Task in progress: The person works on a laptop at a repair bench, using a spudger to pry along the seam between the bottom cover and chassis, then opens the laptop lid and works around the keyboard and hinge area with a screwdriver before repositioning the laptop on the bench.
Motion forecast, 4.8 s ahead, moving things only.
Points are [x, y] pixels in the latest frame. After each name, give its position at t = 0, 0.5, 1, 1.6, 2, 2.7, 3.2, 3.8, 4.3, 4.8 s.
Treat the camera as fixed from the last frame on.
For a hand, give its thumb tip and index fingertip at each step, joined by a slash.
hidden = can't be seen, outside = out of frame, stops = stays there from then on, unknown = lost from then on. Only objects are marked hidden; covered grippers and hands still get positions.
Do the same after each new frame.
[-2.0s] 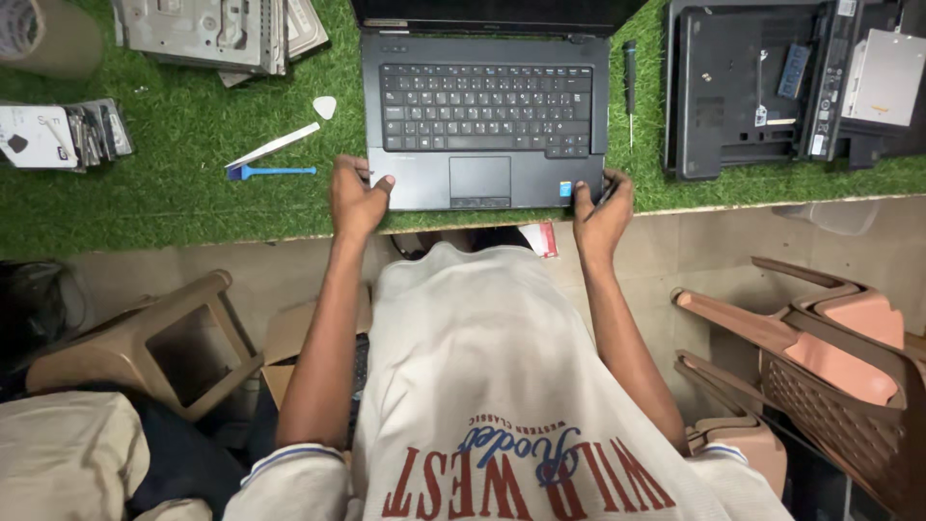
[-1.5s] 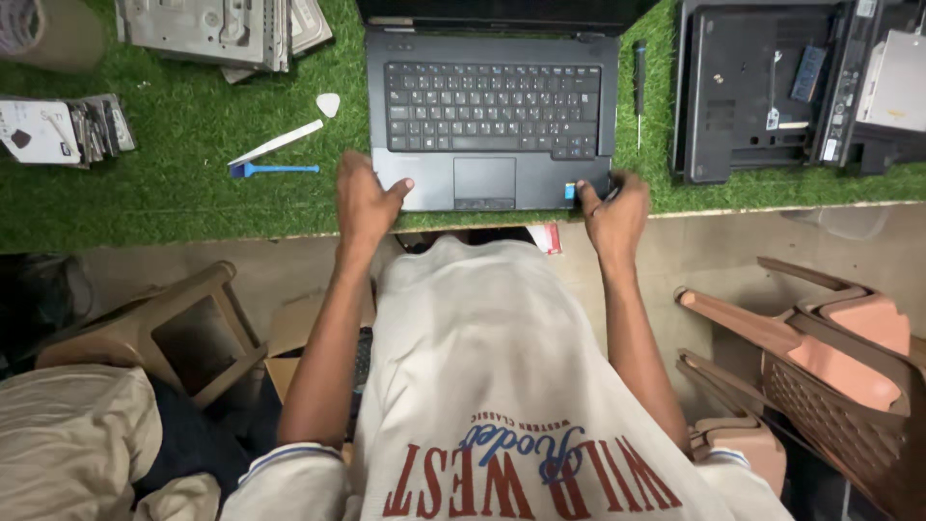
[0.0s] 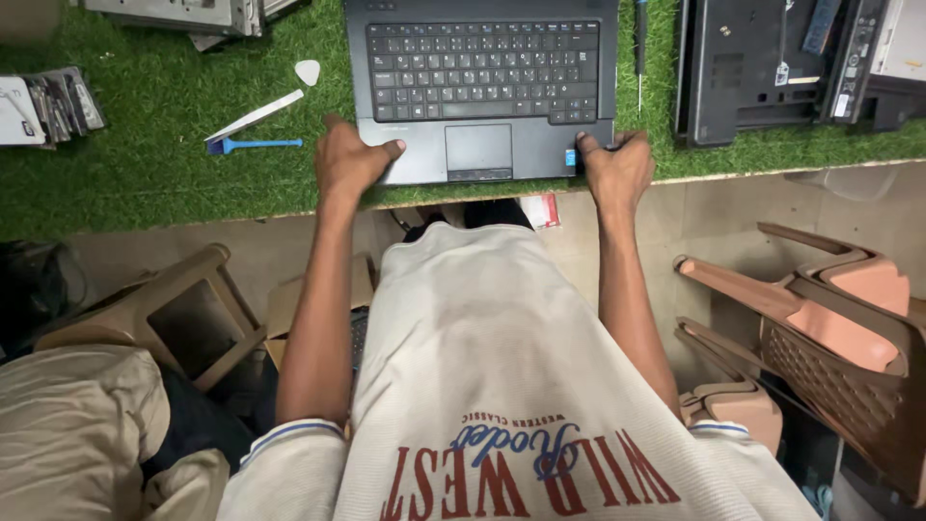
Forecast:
open dark grey laptop: [483, 64] [484, 61] [484, 55] [508, 42] [539, 8] [542, 2] [539, 3] [540, 3] [544, 6] outside
thin metal spudger: [613, 146] [614, 145] [629, 156] [496, 93] [372, 34] [391, 80] [338, 89] [395, 109] [445, 127] [406, 39]
left hand: [404, 143]/[339, 124] [401, 129]/[362, 136] [400, 133]/[363, 140] [411, 125]/[380, 145] [442, 119]/[412, 128] [448, 123]/[420, 135] [448, 126]/[424, 141] [450, 125]/[420, 134] stops
right hand: [579, 125]/[617, 133] [587, 119]/[617, 124] [613, 133]/[621, 124] [440, 68]/[445, 81] [349, 36]/[374, 32] [372, 78]/[393, 75] [363, 110]/[367, 102] [377, 98]/[380, 90] [443, 123]/[425, 117] [392, 44]/[407, 42]

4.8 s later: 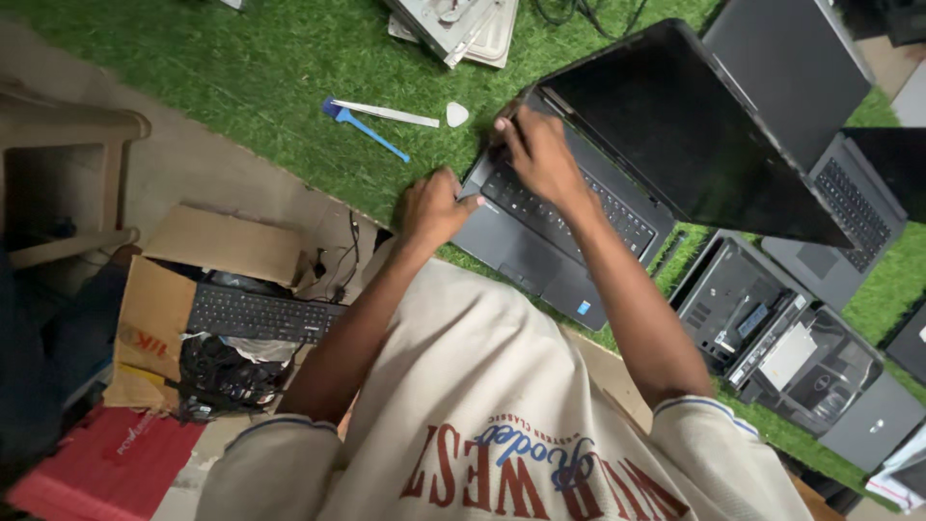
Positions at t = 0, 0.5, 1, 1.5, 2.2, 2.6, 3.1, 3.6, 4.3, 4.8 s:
open dark grey laptop: [613, 175] [612, 180] [612, 182] [613, 181] [611, 176] [615, 190] [615, 194] [613, 194] [588, 191] [565, 194]
thin metal spudger: [506, 123] [462, 123] [421, 124] [450, 99] [416, 166] [478, 87] [487, 112] [431, 127] [545, 230] [626, 302]
left hand: [487, 198]/[457, 188] [485, 199]/[456, 190] [488, 202]/[457, 191] [488, 203]/[458, 192] [476, 200]/[463, 195] [489, 220]/[457, 211] [490, 222]/[459, 211] [493, 221]/[464, 208] [458, 231]/[450, 218] [474, 170]/[450, 144]
right hand: [495, 119]/[504, 125] [472, 131]/[464, 118] [458, 157]/[453, 150] [474, 147]/[460, 124] [439, 174]/[432, 158] [474, 101]/[480, 101] [481, 125]/[481, 113] [457, 159]/[459, 148] [504, 237]/[503, 234] [624, 291]/[612, 293]

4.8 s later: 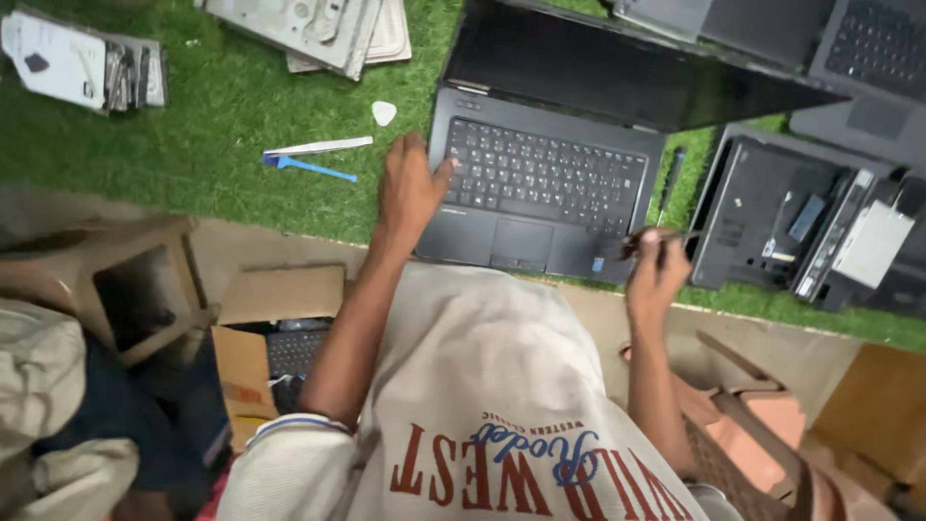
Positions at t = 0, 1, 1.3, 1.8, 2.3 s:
open dark grey laptop: [553, 149] [528, 164] [523, 163] [516, 162] [510, 161]
thin metal spudger: [658, 239] [644, 201] [690, 206] [708, 202] [695, 237]
left hand: [454, 158]/[423, 141] [422, 170]/[404, 157] [422, 168]/[405, 157] [416, 167]/[401, 157] [410, 165]/[397, 156]
right hand: [652, 228]/[642, 234] [635, 197]/[641, 194] [690, 187]/[676, 189] [718, 166]/[699, 180] [695, 206]/[689, 210]

